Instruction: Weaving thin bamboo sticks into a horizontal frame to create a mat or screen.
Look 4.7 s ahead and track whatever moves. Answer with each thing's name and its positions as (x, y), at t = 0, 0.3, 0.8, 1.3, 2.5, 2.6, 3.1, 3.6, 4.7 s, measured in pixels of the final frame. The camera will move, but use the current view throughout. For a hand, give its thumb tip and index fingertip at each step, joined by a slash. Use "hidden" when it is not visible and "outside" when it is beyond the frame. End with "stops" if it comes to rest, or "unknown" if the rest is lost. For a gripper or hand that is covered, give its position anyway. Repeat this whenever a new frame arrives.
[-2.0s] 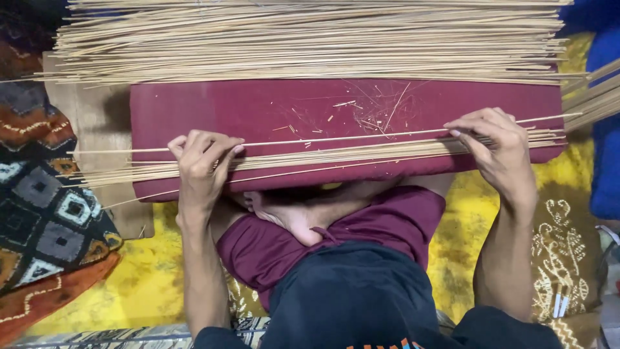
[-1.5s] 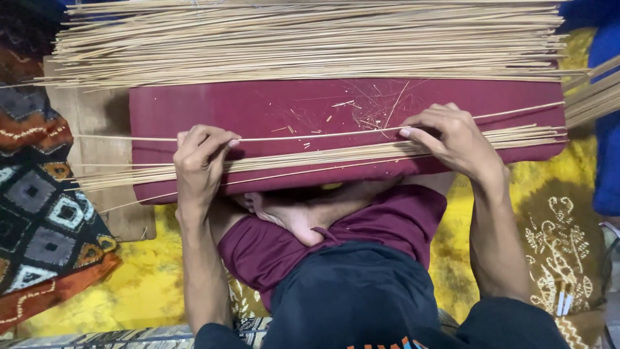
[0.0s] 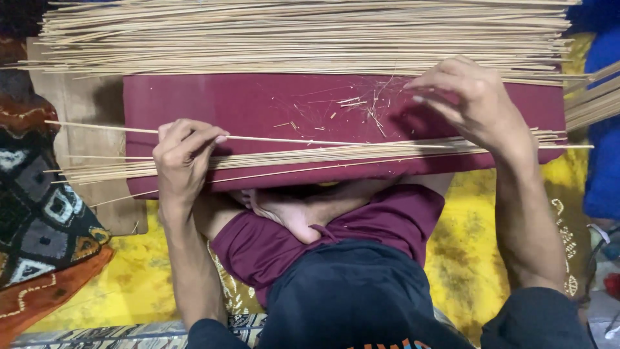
thin bamboo stick: (320, 142) (318, 138) (315, 132) (312, 132) (315, 126) (315, 124) (333, 117) (322, 123) (322, 123)
bamboo shavings: (376, 105) (373, 108) (369, 91) (364, 93) (318, 95) (318, 84) (341, 88) stops
left hand: (225, 137)/(226, 132) (231, 138)/(232, 132) (224, 137)/(223, 130) (224, 138)/(224, 130) (226, 126)/(228, 124) (226, 123)/(229, 121) (235, 128)/(236, 119) (239, 115)/(233, 103) (229, 93)/(255, 100)
right hand: (420, 101)/(413, 87) (384, 127)/(371, 116) (392, 47)/(396, 44) (388, 112)/(365, 84) (317, 99)/(319, 94) (324, 79)/(321, 72) (437, 116)/(431, 111) (446, 82)/(446, 71) (487, 93)/(532, 63)

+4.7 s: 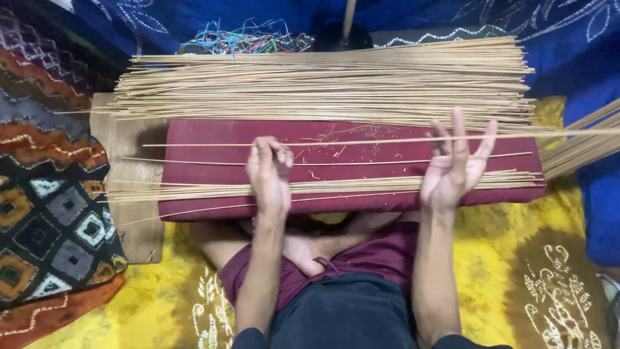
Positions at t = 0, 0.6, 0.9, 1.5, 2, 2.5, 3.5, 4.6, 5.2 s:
thin bamboo stick: (407, 141) (521, 168) (549, 170) (543, 159) (525, 177) (455, 185) (378, 186) (315, 191) (298, 189)
left hand: (256, 140)/(275, 146) (272, 166)/(287, 163) (293, 176)/(305, 175) (302, 190)/(321, 185) (303, 182)/(321, 186) (301, 176)/(315, 179) (313, 181)/(319, 185) (304, 184)/(308, 186) (303, 181)/(310, 187)
right hand: (462, 144)/(496, 123) (403, 159)/(392, 163) (397, 168)/(382, 176) (401, 173)/(386, 181) (382, 182)/(367, 186) (381, 178)/(371, 182) (386, 182)/(374, 185) (382, 190)/(377, 190) (379, 194)/(377, 191)

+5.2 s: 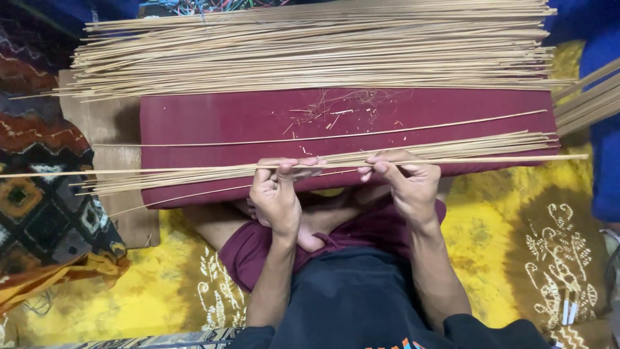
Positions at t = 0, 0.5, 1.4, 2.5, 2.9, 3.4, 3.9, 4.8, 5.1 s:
thin bamboo stick: (281, 167) (236, 173) (190, 173) (141, 165) (137, 166) (118, 194) (118, 180) (113, 185) (109, 184)
left hand: (285, 158)/(295, 163) (293, 159)/(292, 161) (311, 158)/(294, 154) (302, 159)/(292, 150) (301, 159)/(291, 149) (315, 160)/(305, 154) (306, 155)/(296, 150) (308, 157)/(300, 151) (301, 156)/(291, 151)
right hand: (373, 166)/(370, 162) (393, 151)/(382, 156) (402, 153)/(380, 157) (386, 174)/(376, 157) (391, 165)/(380, 156) (380, 157)/(375, 158) (391, 159)/(389, 157) (402, 152)/(401, 158) (489, 136)/(484, 139)

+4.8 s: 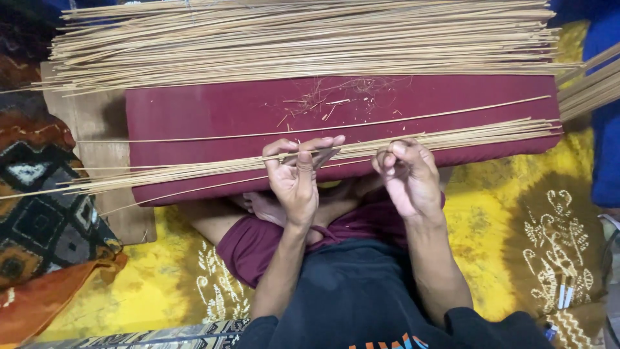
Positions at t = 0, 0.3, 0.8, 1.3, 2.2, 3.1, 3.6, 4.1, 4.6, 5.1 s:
thin bamboo stick: (97, 185) (92, 184) (98, 176) (251, 143) (309, 132) stops
thin bamboo stick: hidden hidden hidden hidden hidden (350, 16) (329, 50) (467, 149) (579, 157) (583, 166)
left hand: (302, 151)/(293, 146) (294, 150)/(284, 145) (326, 149)/(312, 140) (166, 150)/(178, 150) (228, 144)/(223, 138) (214, 84)/(214, 74) (195, 74)/(207, 82) (276, 136)/(293, 130) (273, 153)/(295, 153) (296, 164)/(317, 167)
right hand: (397, 145)/(396, 150) (485, 126)/(480, 129) (371, 152)/(359, 136) (491, 104)/(498, 100) (482, 114)/(486, 103) (406, 15)/(405, 9) (505, 56)/(518, 58) (424, 123)/(413, 121) (409, 141)/(397, 149) (394, 153)/(380, 159)

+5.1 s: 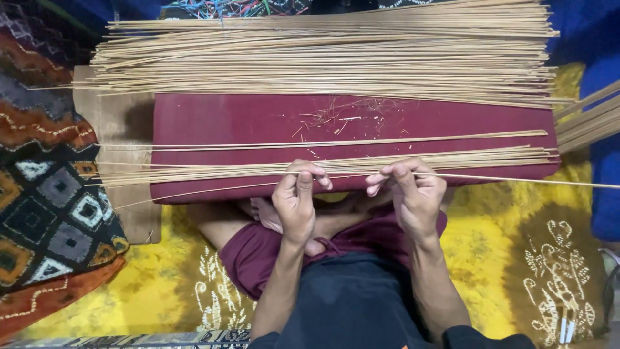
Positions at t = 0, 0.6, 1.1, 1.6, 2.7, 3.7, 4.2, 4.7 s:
thin bamboo stick: (581, 184) (522, 193) (489, 188) (450, 183) (327, 171) (322, 174) (324, 171) (305, 170)
left hand: (307, 169)/(326, 174) (282, 165)/(303, 168) (293, 165)/(295, 158) (318, 167)/(312, 155) (322, 167)/(305, 147) (291, 169)/(287, 169) (322, 167)/(307, 156) (315, 165)/(300, 160)
right hand: (401, 165)/(387, 171) (373, 174)/(361, 179) (368, 174)/(360, 179) (374, 174)/(363, 177) (373, 175)/(367, 173) (404, 167)/(385, 147) (386, 164)/(374, 167) (407, 165)/(392, 166)

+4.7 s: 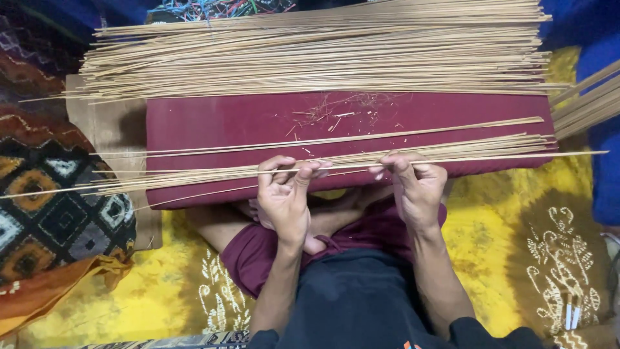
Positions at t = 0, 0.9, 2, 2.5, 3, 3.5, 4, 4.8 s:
thin bamboo stick: (295, 170) (274, 178) (251, 177) (210, 174) (171, 177) (151, 184) (142, 182) (139, 184)
left hand: (305, 165)/(291, 160) (325, 170)/(306, 166) (324, 168)/(298, 159) (329, 169)/(300, 157) (326, 166)/(301, 157) (332, 166)/(309, 159) (322, 167)/(303, 172) (312, 163)/(303, 170)
right hand: (398, 161)/(383, 162) (375, 170)/(369, 171) (386, 164)/(377, 167) (384, 165)/(373, 168) (389, 159)/(377, 166) (402, 158)/(385, 162) (394, 172)/(384, 170) (398, 172)/(386, 166)

